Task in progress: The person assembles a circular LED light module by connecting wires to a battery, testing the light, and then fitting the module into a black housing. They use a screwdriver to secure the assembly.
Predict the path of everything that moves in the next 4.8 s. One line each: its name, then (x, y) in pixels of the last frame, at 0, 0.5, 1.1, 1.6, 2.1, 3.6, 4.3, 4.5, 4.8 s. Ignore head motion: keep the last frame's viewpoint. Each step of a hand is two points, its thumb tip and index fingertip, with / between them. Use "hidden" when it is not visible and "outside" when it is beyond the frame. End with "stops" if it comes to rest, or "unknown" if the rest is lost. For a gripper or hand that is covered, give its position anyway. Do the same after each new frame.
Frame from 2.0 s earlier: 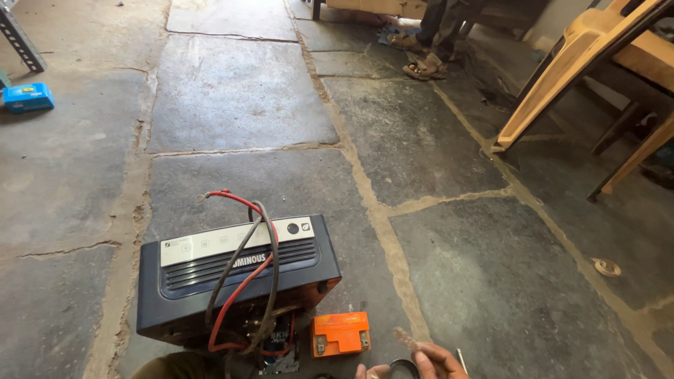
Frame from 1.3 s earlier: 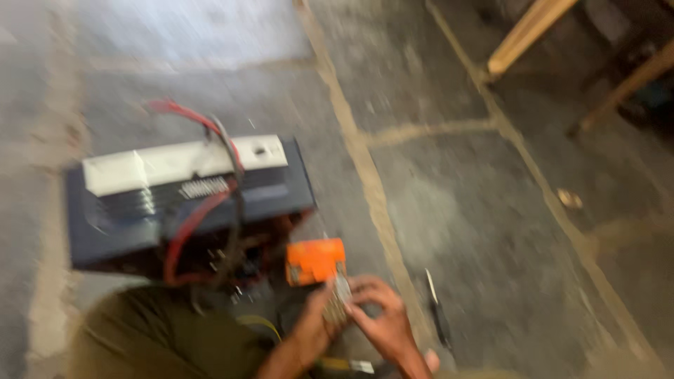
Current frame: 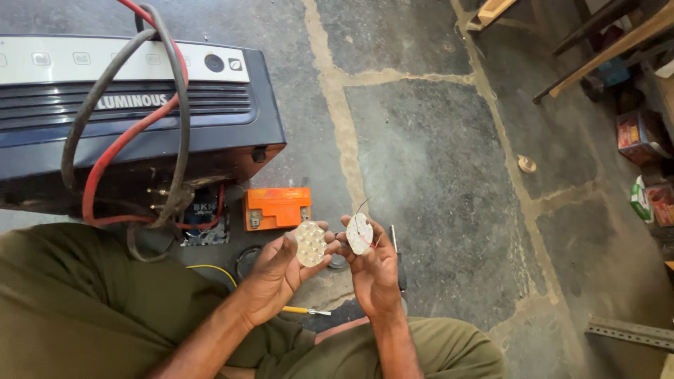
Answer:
round white LED circuit board with wires: (359, 234) (357, 225) (341, 226) (323, 239) (346, 239) (310, 235) (313, 241) stops
clear dimpled round lens: (309, 243) (302, 223) (293, 240) (288, 243) (278, 240) hidden hidden hidden hidden
left hand: (288, 235)/(323, 225) (285, 209)/(315, 205) (283, 216)/(311, 221) (308, 246)/(315, 231) (300, 240)/(306, 231) (307, 232)/(305, 221) (321, 233)/(324, 218) (321, 237)/(325, 219) (318, 235)/(314, 213)
right hand: (370, 250)/(361, 219) (381, 223)/(351, 207) (343, 238)/(340, 213) (315, 255)/(333, 219) (350, 250)/(342, 226) (320, 221)/(323, 208) (320, 226)/(322, 220) stops

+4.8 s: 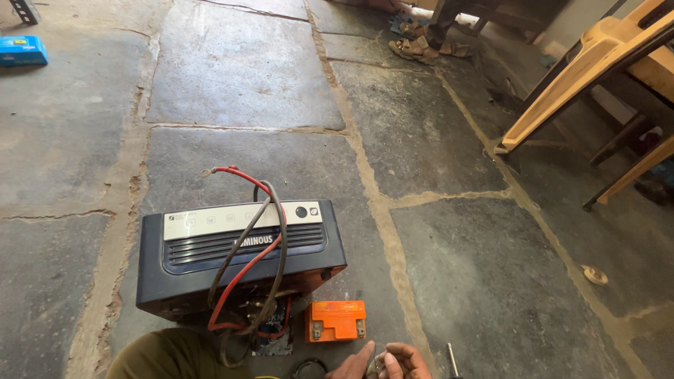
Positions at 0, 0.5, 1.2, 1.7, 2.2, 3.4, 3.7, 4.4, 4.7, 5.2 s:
round white LED circuit board with wires: (377, 366) (375, 360) (373, 351) (373, 356) (379, 364) (368, 375) (364, 376) outside (364, 378) (358, 378)
left hand: (381, 353)/(375, 328) (388, 359)/(392, 335) (372, 363)/(368, 344) (371, 367)/(369, 344) (374, 375)/(374, 342) (368, 363)/(374, 360) (364, 359)/(369, 358) (373, 359)/(374, 368) (376, 360)/(375, 366) (370, 351)/(371, 363)
right hand: (384, 345)/(386, 338) (376, 347)/(382, 334) (386, 362)/(384, 350) (388, 358)/(387, 353) (400, 359)/(400, 348) (383, 368)/(384, 349) (378, 373)/(379, 357) (383, 359)/(387, 361) (383, 359)/(383, 355) (378, 371)/(376, 352)

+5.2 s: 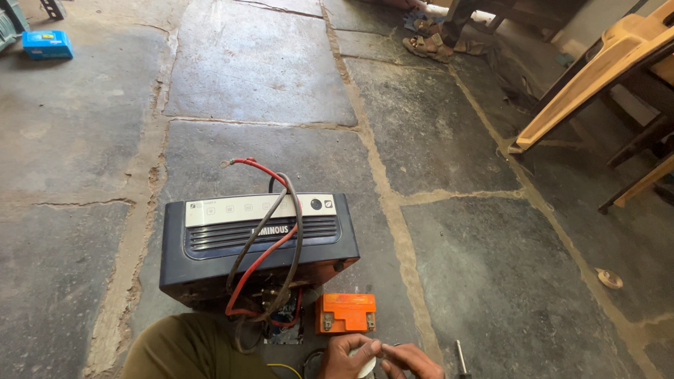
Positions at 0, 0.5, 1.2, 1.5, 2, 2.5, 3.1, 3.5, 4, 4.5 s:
round white LED circuit board with wires: (365, 365) (371, 365) (371, 364) (371, 364) (371, 366) (371, 368) (370, 364) (374, 359) (378, 359) (380, 358)
left hand: (378, 340)/(379, 352) (383, 353)/(379, 353) (383, 350)/(381, 356) (387, 352)/(382, 358) (385, 349)/(385, 358) (391, 358)/(389, 370) (379, 356)/(380, 347) (381, 365)/(379, 324) (380, 366)/(379, 329) (379, 371)/(378, 329)
right hand: (385, 360)/(384, 341) (392, 346)/(392, 350) (391, 348)/(392, 349) (393, 343)/(398, 354) (389, 352)/(386, 348) (397, 341)/(407, 359) (384, 352)/(381, 338) (388, 357)/(389, 350) (390, 362)/(386, 358) (393, 357)/(391, 350)

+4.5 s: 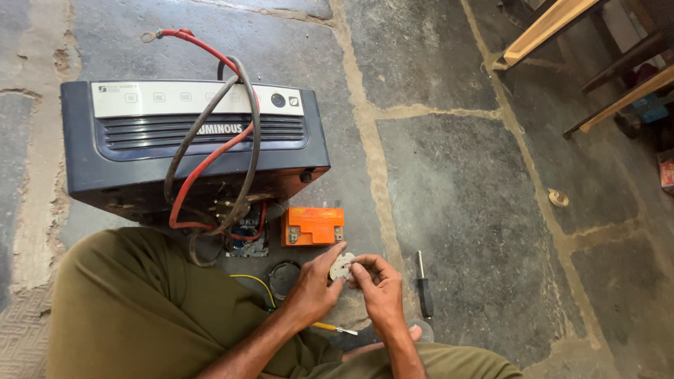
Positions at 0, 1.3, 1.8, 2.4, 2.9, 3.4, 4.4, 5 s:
round white LED circuit board with wires: (342, 267) hidden hidden hidden (354, 266) (355, 261) (339, 258) (339, 261)
left hand: (341, 278)/(342, 241) (355, 245)/(356, 215) (351, 260)/(354, 234) (350, 248)/(354, 229) (338, 277)/(343, 265) (338, 256)/(339, 247) stops
right hand: (355, 266)/(353, 260) (324, 236)/(324, 222) (321, 255)/(325, 236) (322, 259)/(329, 232) (346, 284)/(370, 249) (345, 278)/(371, 241) (333, 264)/(352, 234) (331, 267)/(349, 238)

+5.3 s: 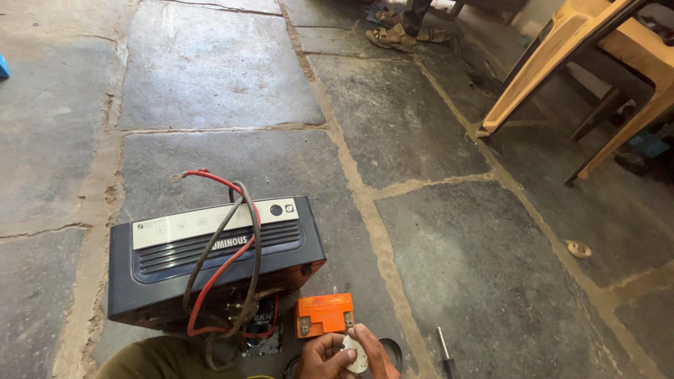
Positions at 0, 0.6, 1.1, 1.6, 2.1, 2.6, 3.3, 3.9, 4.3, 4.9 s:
round white LED circuit board with wires: (354, 355) (349, 343) (358, 358) (360, 361) (361, 361) (367, 364) (366, 366) (425, 352) (417, 354) (386, 356)
clear dimpled round lens: outside outside outside outside outside outside outside outside (369, 373) (367, 350)
left hand: (354, 348)/(357, 342) (345, 343)/(352, 333) (352, 349)/(362, 344) (357, 353)/(364, 346) (354, 355)/(354, 345) (350, 353)/(360, 351) (355, 359)/(360, 355) outside/(357, 364) outside/(370, 342) (360, 357)/(367, 321)
right hand: (351, 356)/(359, 327) (362, 355)/(355, 339) (359, 361)/(355, 348) (361, 360)/(356, 354) (366, 356)/(358, 343) (369, 368)/(366, 354) (370, 371)/(366, 366) (438, 358)/(424, 343) (426, 358)/(416, 347) (389, 356)/(386, 353)

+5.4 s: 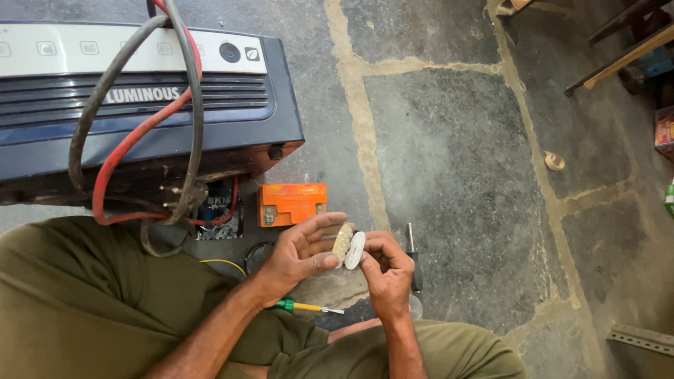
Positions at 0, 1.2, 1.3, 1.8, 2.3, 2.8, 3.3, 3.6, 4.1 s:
right hand: (360, 251)/(357, 249) (352, 254)/(353, 256) (350, 253)/(353, 251) (336, 264)/(349, 227) (351, 252)/(355, 222) (344, 262)/(354, 226) (343, 265)/(355, 229) (341, 267)/(352, 230) (330, 259)/(351, 224)

